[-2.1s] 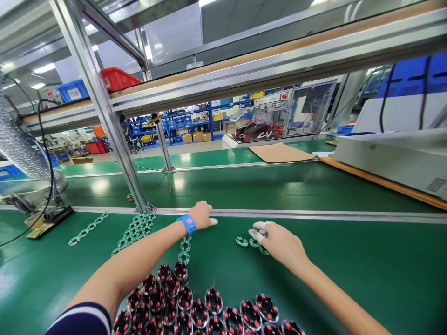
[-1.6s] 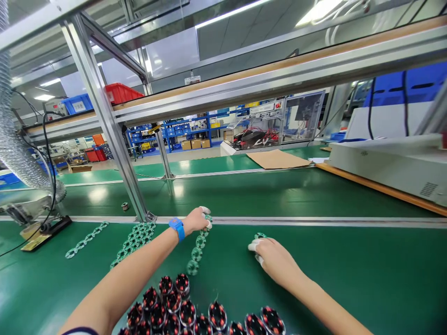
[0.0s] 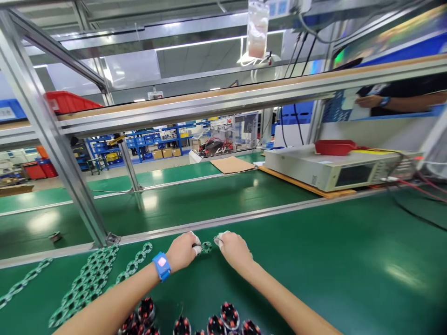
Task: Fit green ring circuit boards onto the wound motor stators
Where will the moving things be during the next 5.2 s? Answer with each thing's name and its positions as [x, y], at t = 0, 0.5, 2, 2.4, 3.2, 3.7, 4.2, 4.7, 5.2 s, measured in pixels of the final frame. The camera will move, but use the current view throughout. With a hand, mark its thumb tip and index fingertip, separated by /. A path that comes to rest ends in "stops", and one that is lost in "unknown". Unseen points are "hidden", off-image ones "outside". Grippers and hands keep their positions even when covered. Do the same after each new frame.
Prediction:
strip of green ring circuit boards: [134, 264] [134, 264] hidden [138, 269] [197, 246] [203, 244] [209, 242] [206, 243] [205, 245]
left hand: [197, 247]/[198, 250] [206, 246]/[209, 243] [176, 240]/[173, 230] [161, 246]/[163, 239] [188, 236]/[192, 230] unknown
right hand: [220, 238]/[219, 245] [216, 242]/[214, 246] [215, 246]/[212, 239] [215, 247]/[205, 244] [210, 244]/[204, 247] [206, 252]/[208, 251] [213, 242]/[208, 238] [214, 239]/[210, 239] [213, 234]/[213, 242]

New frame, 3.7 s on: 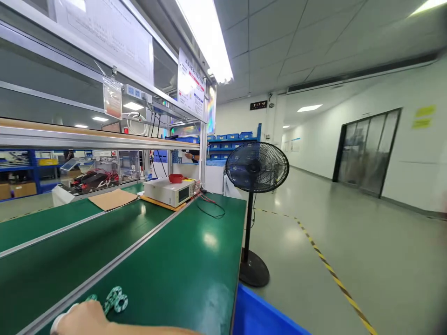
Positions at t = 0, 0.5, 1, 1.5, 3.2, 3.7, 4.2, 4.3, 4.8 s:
right hand: outside [65, 324]/[56, 325] [66, 319]/[61, 322] [65, 312]/[66, 325] unknown

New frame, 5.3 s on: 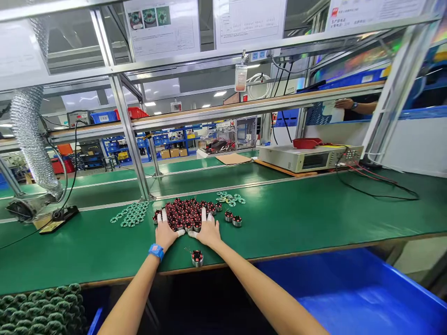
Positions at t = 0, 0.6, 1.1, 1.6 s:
blue plastic tray: [349, 296] [349, 296] [349, 296] outside
left hand: [181, 231]/[163, 210] [201, 252]/[206, 254] [224, 238]/[229, 230] [279, 267]/[302, 250]
right hand: [191, 234]/[205, 208] [221, 229]/[228, 205] [282, 309]/[279, 275] outside

